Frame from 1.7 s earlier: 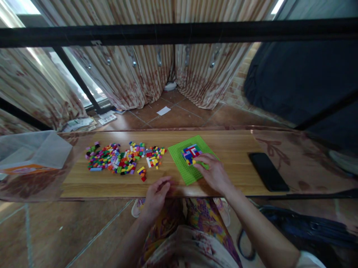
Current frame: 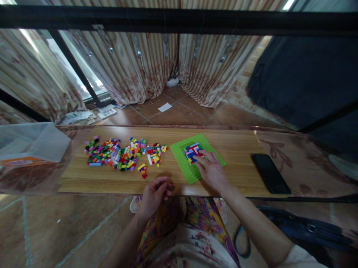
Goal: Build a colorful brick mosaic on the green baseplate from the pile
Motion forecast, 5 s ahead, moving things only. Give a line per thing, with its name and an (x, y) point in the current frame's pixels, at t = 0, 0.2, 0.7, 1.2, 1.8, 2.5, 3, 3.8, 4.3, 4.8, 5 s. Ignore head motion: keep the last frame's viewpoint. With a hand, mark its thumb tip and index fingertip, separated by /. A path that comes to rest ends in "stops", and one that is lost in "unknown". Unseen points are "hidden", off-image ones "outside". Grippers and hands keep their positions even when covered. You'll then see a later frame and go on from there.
small yellow brick: hidden hidden hidden hidden hidden hidden hidden (155, 159) (171, 172) (193, 159) (193, 159)
left hand: (169, 184)/(170, 180) (170, 183)/(170, 180) (169, 183)/(169, 180) (169, 184)/(169, 181) (169, 184)/(169, 181) (169, 185)/(170, 181) (152, 185)/(154, 180) (142, 172)/(145, 168) stops
right hand: (197, 162)/(193, 157) (196, 165)/(194, 157) (198, 164)/(193, 157) (199, 165)/(195, 156) (198, 166)/(196, 156) (198, 166)/(194, 157) (190, 183)/(187, 176) (156, 159)/(155, 157) (171, 172)/(169, 170) (195, 160)/(193, 159) (194, 158)/(192, 158)

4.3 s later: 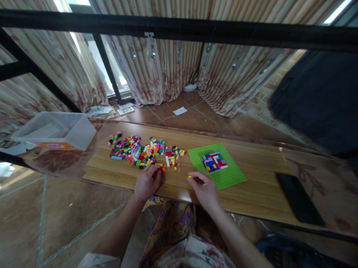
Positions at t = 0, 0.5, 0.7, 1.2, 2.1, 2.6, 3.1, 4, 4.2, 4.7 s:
small yellow brick: (190, 177) (213, 168) (212, 167) (213, 166) hidden hidden hidden hidden hidden (214, 168)
right hand: (191, 177)/(188, 175) (216, 168)/(213, 167) (214, 166)/(211, 166) (216, 169)/(214, 165) (214, 172)/(212, 166) (214, 172)/(211, 166) (217, 172)/(215, 163) (214, 175)/(212, 165) (215, 178)/(216, 164) (187, 185)/(183, 181)

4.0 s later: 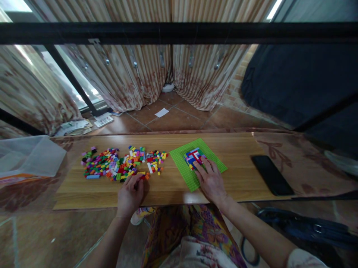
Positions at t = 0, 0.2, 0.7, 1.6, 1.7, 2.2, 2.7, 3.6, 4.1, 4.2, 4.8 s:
gray rectangular brick: hidden hidden (149, 156) (149, 156) (149, 156) hidden hidden hidden hidden hidden (175, 188)
right hand: (197, 172)/(194, 162) (198, 174)/(197, 161) (172, 189)/(168, 185) (150, 173)/(145, 168) (150, 174)/(145, 169) (148, 158)/(146, 157) (149, 158)/(144, 153) (175, 186)/(168, 181) (177, 196)/(167, 190) (177, 197)/(168, 192) (175, 193)/(177, 184)

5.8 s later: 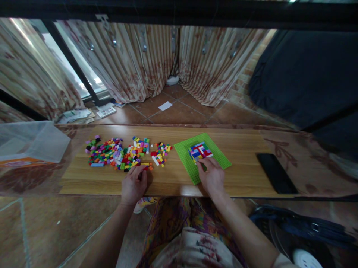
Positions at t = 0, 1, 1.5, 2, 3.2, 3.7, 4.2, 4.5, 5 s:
gray rectangular brick: (197, 160) (158, 173) stops
small yellow brick: hidden hidden hidden (162, 161) (163, 164) (201, 168) (197, 159) stops
right hand: (198, 162)/(197, 162) (170, 157)/(166, 156) (167, 154)/(162, 152) (164, 162)/(158, 160) (163, 165)/(160, 166) (203, 169)/(200, 167) (198, 160)/(195, 160) (198, 159)/(196, 158) (199, 162)/(197, 158)

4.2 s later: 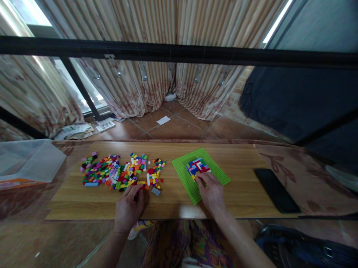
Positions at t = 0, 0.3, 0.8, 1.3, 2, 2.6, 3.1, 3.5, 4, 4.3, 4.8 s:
small green brick: hidden hidden hidden hidden hidden hidden hidden (154, 171) (180, 191) (205, 185) (205, 178)
right hand: (197, 178)/(195, 177) (197, 176)/(195, 175) (198, 180)/(196, 176) (205, 188)/(201, 181) (168, 188)/(164, 185) (167, 167)/(162, 164) (160, 173)/(157, 172) (156, 172)/(153, 171) (181, 189)/(178, 187) (207, 187)/(204, 182) (207, 181)/(203, 176)

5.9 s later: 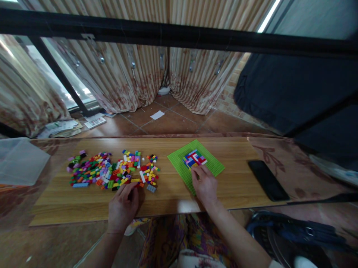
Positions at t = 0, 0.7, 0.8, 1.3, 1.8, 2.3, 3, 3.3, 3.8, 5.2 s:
small yellow brick: hidden hidden hidden hidden hidden hidden (155, 179) (159, 177) (188, 185) (194, 169)
right hand: (194, 170)/(190, 171) (196, 184)/(190, 178) (193, 189)/(186, 186) (171, 193)/(165, 191) (149, 180)/(146, 182) (157, 179)/(156, 180) (157, 180)/(154, 179) (161, 178)/(157, 179) (191, 185)/(185, 182) (200, 170)/(193, 169)

